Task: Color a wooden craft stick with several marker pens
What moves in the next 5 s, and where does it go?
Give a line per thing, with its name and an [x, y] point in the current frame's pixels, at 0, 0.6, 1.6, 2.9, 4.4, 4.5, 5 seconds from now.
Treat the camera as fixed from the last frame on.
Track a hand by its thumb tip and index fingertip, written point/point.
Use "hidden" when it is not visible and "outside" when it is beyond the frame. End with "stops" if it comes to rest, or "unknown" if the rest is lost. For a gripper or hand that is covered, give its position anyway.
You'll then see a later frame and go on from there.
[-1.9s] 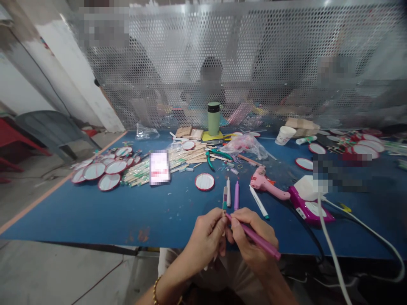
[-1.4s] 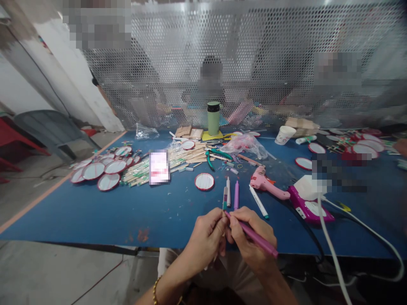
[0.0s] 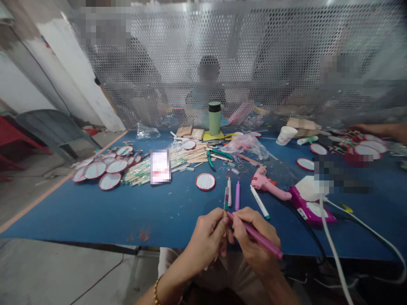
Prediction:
wooden craft stick with colored bands: [225, 213] [225, 213] [226, 214] [224, 212] [221, 205] stops
pink marker pen: [255, 235] [254, 235] [255, 235] [252, 233] [248, 219] stops
left hand: [233, 215]/[228, 230] [233, 214]/[228, 230] [232, 215]/[227, 229] [232, 212]/[227, 228] [228, 203]/[226, 219] stops
right hand: [237, 216]/[231, 222] [236, 215]/[231, 223] [236, 215]/[231, 223] [234, 214]/[229, 221] [230, 204]/[227, 210] stops

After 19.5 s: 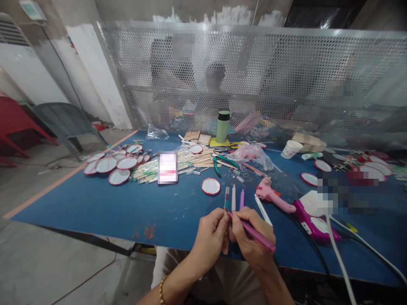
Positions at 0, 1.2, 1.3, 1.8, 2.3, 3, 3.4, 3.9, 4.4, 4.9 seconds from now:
wooden craft stick with colored bands: [226, 212] [228, 212] [229, 212] [230, 211] [229, 207] [230, 210] [231, 206] [233, 207] [241, 214] [245, 222]
pink marker pen: [252, 231] [258, 231] [260, 231] [261, 222] [262, 220] [268, 224] [269, 216] [273, 214] [278, 219] [284, 222]
left hand: [232, 212]/[230, 229] [235, 213]/[232, 226] [235, 212]/[233, 225] [237, 213]/[235, 219] [239, 210]/[231, 215] [241, 214]/[232, 217] [240, 209]/[233, 214] [242, 209]/[234, 215] [245, 222]/[243, 229] [247, 228]/[246, 242]
right hand: [234, 214]/[230, 220] [242, 213]/[238, 219] [244, 212]/[239, 218] [246, 206]/[242, 214] [248, 205]/[244, 211] [250, 208]/[245, 214] [253, 202]/[249, 205] [258, 201]/[254, 204] [259, 205]/[258, 208] [265, 206]/[262, 211]

